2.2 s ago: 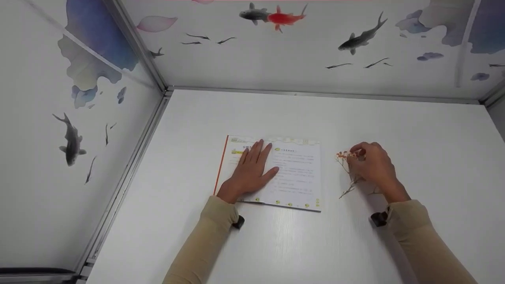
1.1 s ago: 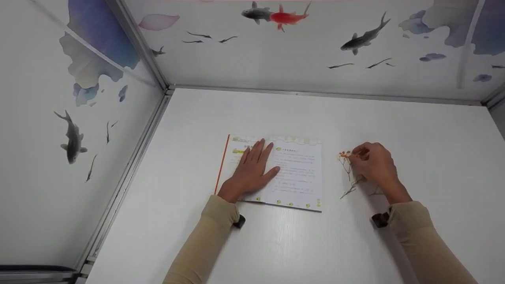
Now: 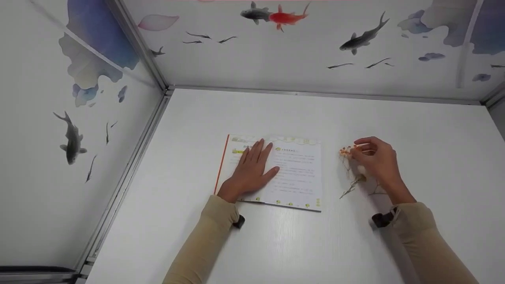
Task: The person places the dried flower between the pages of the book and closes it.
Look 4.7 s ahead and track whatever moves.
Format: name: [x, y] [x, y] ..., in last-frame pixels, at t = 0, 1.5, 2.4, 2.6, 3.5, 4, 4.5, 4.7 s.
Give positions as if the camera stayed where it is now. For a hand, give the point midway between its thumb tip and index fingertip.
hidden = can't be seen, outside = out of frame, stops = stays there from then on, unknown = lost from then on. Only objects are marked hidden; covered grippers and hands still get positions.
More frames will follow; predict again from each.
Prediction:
orange dried flower sprig: [347, 155] [296, 164] stops
right hand: [354, 148] [306, 157] [307, 156] [310, 155] [322, 159] [323, 158] [325, 157] [328, 154]

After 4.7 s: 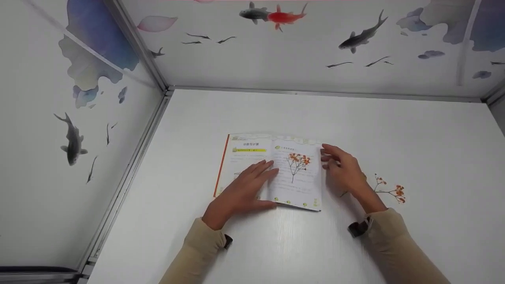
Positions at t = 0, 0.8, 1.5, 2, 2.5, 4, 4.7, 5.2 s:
orange dried flower sprig: [297, 164] [290, 156] [280, 151] hidden hidden hidden hidden hidden
left hand: [280, 188] [276, 187] [273, 187] [263, 170] [247, 172] [270, 174] unknown
right hand: [328, 153] [322, 158] [315, 159] [293, 166] [297, 168] [314, 167] [323, 162] [365, 166]

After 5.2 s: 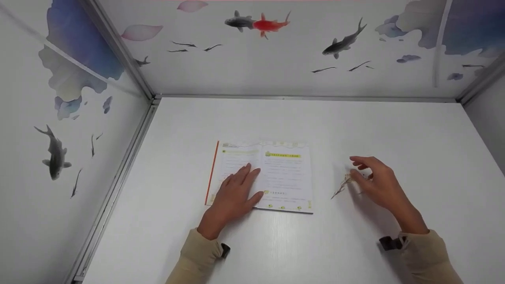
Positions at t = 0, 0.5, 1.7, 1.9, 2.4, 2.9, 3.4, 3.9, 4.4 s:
yellow dried flower: [342, 185] [343, 184] [340, 187] [339, 187] [337, 185] [337, 172] [320, 174] [294, 183] [286, 178]
right hand: [353, 167] [354, 179] [352, 179] [349, 181] [350, 182] [350, 174] [332, 173] [303, 174] [290, 169]

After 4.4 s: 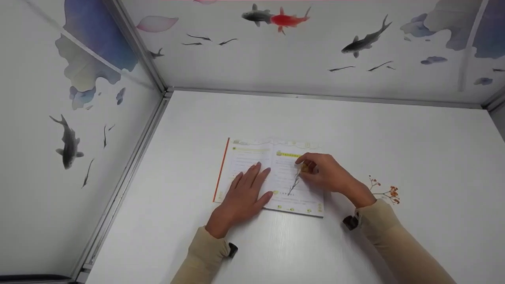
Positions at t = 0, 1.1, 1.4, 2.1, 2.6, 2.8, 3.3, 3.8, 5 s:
left hand: [273, 181] [273, 181] [273, 181] [282, 195] stops
right hand: [302, 171] [300, 163] [312, 163] [324, 164] [327, 163] [327, 163] [328, 163] [328, 161] [318, 167]

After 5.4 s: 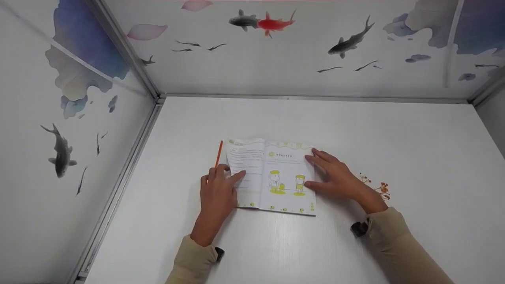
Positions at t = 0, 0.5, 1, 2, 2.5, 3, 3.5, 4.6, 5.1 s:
left hand: [240, 179] [249, 177] [260, 177] stops

